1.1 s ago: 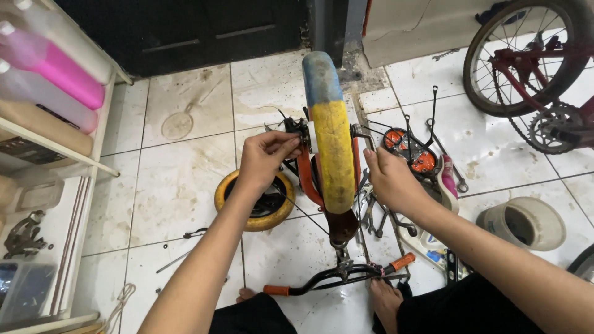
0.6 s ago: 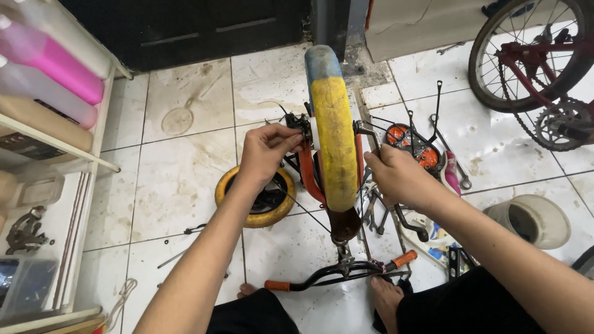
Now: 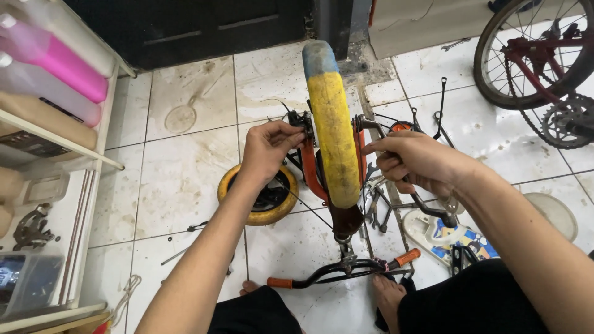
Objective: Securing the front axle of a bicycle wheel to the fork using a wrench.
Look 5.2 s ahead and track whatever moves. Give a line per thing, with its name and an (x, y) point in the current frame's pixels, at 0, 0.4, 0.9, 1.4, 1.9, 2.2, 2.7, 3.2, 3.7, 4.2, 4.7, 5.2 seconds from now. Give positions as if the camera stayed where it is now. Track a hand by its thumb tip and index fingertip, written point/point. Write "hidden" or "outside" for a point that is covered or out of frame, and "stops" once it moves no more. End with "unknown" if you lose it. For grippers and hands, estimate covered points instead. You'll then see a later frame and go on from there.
long offset ring wrench: (404, 173) (393, 177) (393, 174) (395, 173) (402, 172) (403, 172) (416, 156) (410, 161) (401, 164) (387, 173) (428, 100) (417, 57)
small bicycle with blue and yellow front wheel: (332, 137) (333, 138) (334, 136) (334, 137) (336, 139) (336, 138) (333, 141) (332, 142) (333, 140) (340, 139) (338, 139) (346, 138)
left hand: (303, 137)/(303, 131) (301, 135)/(300, 131) (310, 110)/(299, 122) (376, 166)/(306, 125) (365, 189)/(306, 123) (371, 196)/(316, 110) (362, 199)/(316, 113) (364, 200)/(320, 113) (357, 203)/(321, 114) (370, 197)/(318, 108) (365, 199)/(318, 111) (376, 198)/(326, 105)
right hand: (374, 144)/(369, 155) (369, 154)/(369, 155) (372, 159)/(383, 149) (381, 151)/(386, 144) (384, 149)/(386, 143) (385, 144)/(386, 141) (390, 130)/(385, 128) (390, 131)/(371, 119) (401, 157)/(377, 125) (385, 157)/(375, 117) (384, 121)/(380, 125) (386, 106)/(382, 127)

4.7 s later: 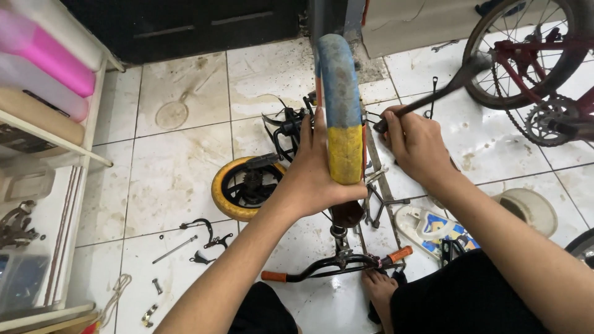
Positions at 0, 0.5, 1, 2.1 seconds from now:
long offset ring wrench: (432, 96) (423, 53) (412, 56) (397, 61)
right hand: (388, 116)/(384, 119) (391, 101)/(386, 121) (381, 102)/(377, 118) (368, 113)/(370, 125)

